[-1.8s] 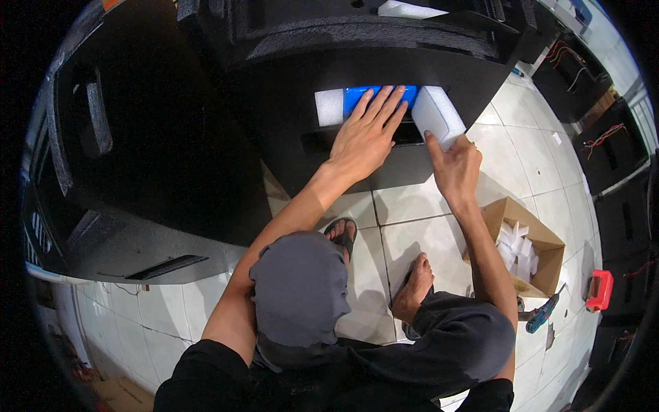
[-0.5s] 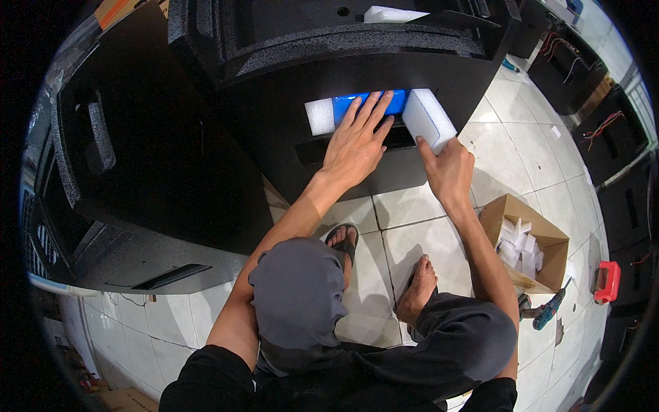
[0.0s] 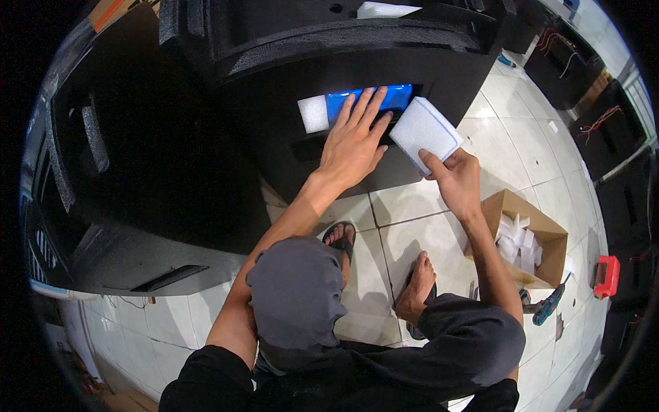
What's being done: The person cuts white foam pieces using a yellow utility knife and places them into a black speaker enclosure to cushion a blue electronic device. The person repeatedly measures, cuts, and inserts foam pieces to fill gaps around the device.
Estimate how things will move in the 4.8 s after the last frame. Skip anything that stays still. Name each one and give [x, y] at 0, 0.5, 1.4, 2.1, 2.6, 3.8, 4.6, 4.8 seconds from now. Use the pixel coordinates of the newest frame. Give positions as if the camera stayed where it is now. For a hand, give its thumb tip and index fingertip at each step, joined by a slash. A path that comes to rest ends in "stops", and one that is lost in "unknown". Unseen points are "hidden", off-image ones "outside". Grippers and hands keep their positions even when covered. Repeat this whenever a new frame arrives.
white foam block with blue pen line: [425, 134] [409, 174] [442, 234] [437, 234] [434, 235] stops
yellow utility knife: hidden hidden [461, 317] [441, 265] [438, 262] [437, 260] [437, 259] [436, 255]
left hand: [383, 145]/[388, 116] [408, 180]/[409, 150] [437, 240]/[441, 227] [434, 239]/[438, 222] [431, 240]/[429, 230] stops
right hand: [423, 151]/[427, 155] [419, 193]/[421, 174] [452, 333]/[464, 327] [435, 273]/[443, 272] [432, 271]/[438, 273] stops

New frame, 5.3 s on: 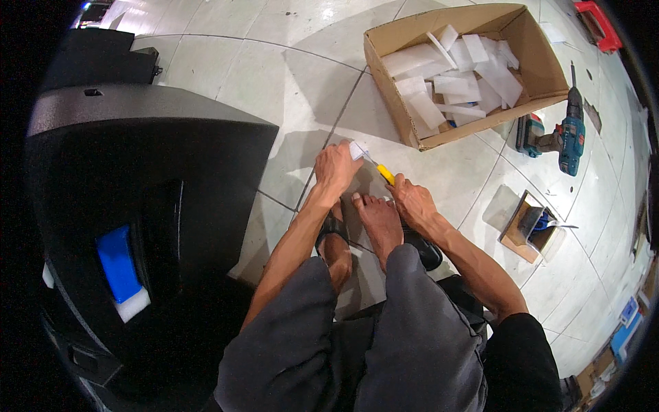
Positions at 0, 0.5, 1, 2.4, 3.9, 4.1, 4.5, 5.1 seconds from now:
white foam block with blue pen line: [356, 150] [356, 150] [357, 147] [328, 159] [349, 148] [357, 148] [353, 149] [349, 150]
yellow utility knife: [384, 173] [384, 171] [384, 170] [389, 165] [389, 156] [386, 166] [375, 166] [373, 164]
left hand: [358, 160]/[346, 151] [361, 159]/[346, 149] [364, 151]/[351, 139] [320, 146]/[316, 136] [346, 149]/[336, 137] [353, 148]/[341, 136] [349, 149]/[344, 138] [347, 150]/[347, 139]

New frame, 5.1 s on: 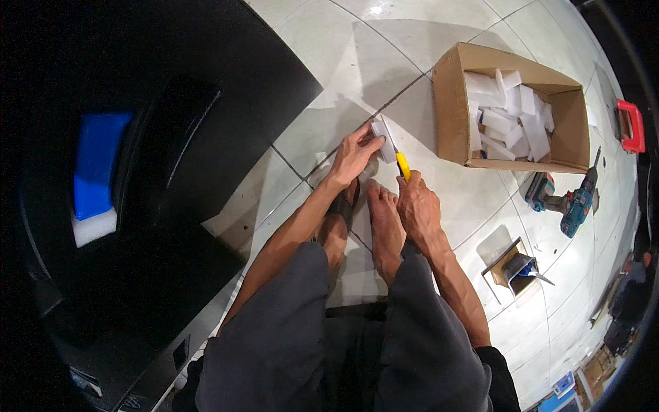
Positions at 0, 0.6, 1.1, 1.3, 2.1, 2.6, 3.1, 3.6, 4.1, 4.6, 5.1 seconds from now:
yellow utility knife: [402, 163] [414, 161] [401, 164] [401, 164] [401, 161] [401, 166] [402, 176] [402, 184] [398, 180] [399, 179] [406, 186]
left hand: [383, 139]/[384, 129] [391, 141]/[385, 128] [382, 139]/[380, 129] [381, 139]/[380, 132] [382, 139]/[379, 137] [383, 137]/[381, 137] [384, 139]/[383, 135] [383, 139]/[378, 134] [381, 138]/[372, 132] [383, 141]/[374, 127] [393, 159]/[372, 109]
right hand: [399, 183]/[409, 183] [407, 178]/[415, 178] [397, 183]/[409, 182] [398, 182]/[409, 183] [398, 179]/[410, 183] [399, 186]/[411, 190] [398, 195]/[410, 201] [397, 200]/[408, 204] [395, 203]/[407, 201] [397, 200]/[407, 201] [403, 205]/[414, 205]

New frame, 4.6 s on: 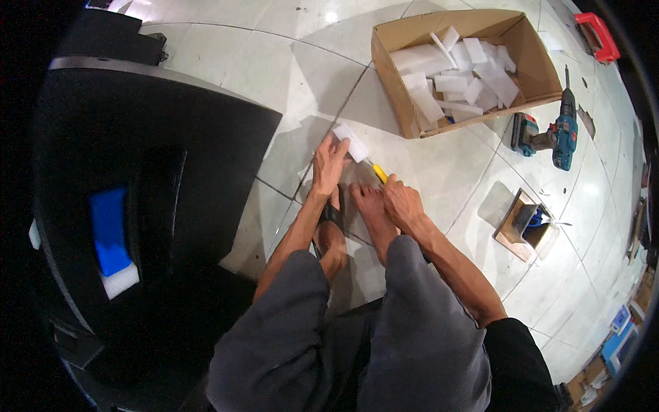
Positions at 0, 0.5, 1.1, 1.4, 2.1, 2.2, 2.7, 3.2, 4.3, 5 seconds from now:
white foam block with blue pen line: [350, 142] [345, 133] [347, 139] [340, 136] [341, 137] [341, 137] [399, 82] [418, 104] [288, 156] [161, 225]
yellow utility knife: [379, 172] [385, 176] [385, 166] [384, 166] [387, 167] [382, 164] [459, 142] [475, 141] [422, 109] [434, 177]
left hand: [349, 142]/[340, 133] [359, 156]/[326, 118] [342, 150]/[341, 128] [326, 136]/[341, 126] [312, 130]/[343, 126] [312, 131]/[343, 127] [346, 49]/[400, 62] [383, 83]/[435, 90] [259, 159]/[296, 135] [200, 232]/[131, 221]
right hand: [383, 191]/[394, 189] [387, 194]/[398, 191] [386, 185]/[398, 175] [388, 186]/[398, 172] [391, 184]/[399, 169] [388, 182]/[397, 166] [454, 152]/[470, 136] [464, 152]/[459, 151] [401, 118]/[416, 112] [457, 192]/[463, 189]

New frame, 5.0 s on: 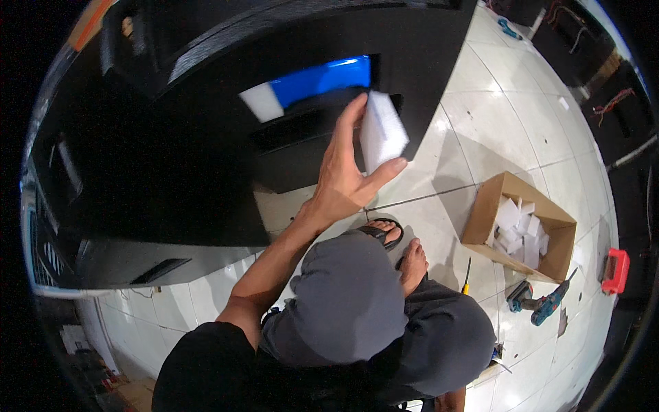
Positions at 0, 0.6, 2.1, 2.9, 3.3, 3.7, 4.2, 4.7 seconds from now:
white foam block with blue pen line: [382, 132] [379, 96] [422, 89] [410, 90] [396, 82] [385, 79] [389, 81] [391, 81]
blue battery pack: [321, 79] [321, 79] [320, 86] [325, 98] [327, 98] [325, 99] [324, 93] [321, 90]
left hand: [400, 164]/[360, 101] [411, 133]/[354, 79] [358, 103]/[362, 65] [364, 133]/[373, 110] [365, 136]/[377, 118] [362, 138]/[373, 118] [353, 137]/[370, 103] [345, 132]/[369, 92]
right hand: [453, 302]/[457, 303] [457, 250]/[464, 244] [418, 106]/[434, 109] [414, 102]/[426, 90] [398, 100]/[417, 84] [400, 107]/[400, 98] [392, 107]/[399, 101] [369, 137]/[409, 95]

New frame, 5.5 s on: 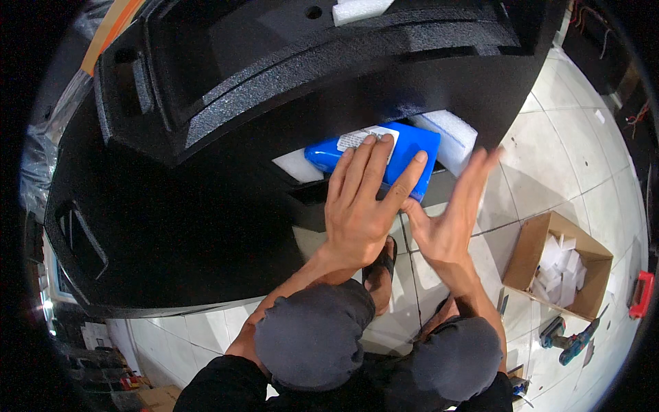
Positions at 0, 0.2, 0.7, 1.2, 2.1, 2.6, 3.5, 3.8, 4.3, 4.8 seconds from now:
white foam block with blue pen line: [451, 139] [451, 139] [451, 139] [459, 135] [441, 132] [441, 116] [426, 128] [422, 123] [420, 117] [421, 123]
blue battery pack: [375, 156] [374, 154] [373, 157] [382, 150] [365, 140] [371, 129] [403, 146] [408, 142] [396, 136] [400, 143]
left hand: [394, 197]/[419, 153] [399, 197]/[420, 154] [400, 203]/[415, 162] [374, 102]/[297, 34] [380, 82]/[294, 32] [382, 85]/[298, 37] [413, 123]/[410, 21] [408, 111]/[413, 22] [410, 105]/[402, 16] [412, 103]/[406, 17]
right hand: [403, 197]/[487, 150] [407, 209]/[456, 172] [403, 192]/[434, 162] [413, 182]/[436, 150] [408, 159]/[500, 144] [424, 145]/[480, 134] [414, 137]/[418, 150] [409, 132]/[417, 158] [416, 127]/[409, 140] [410, 131]/[415, 148]

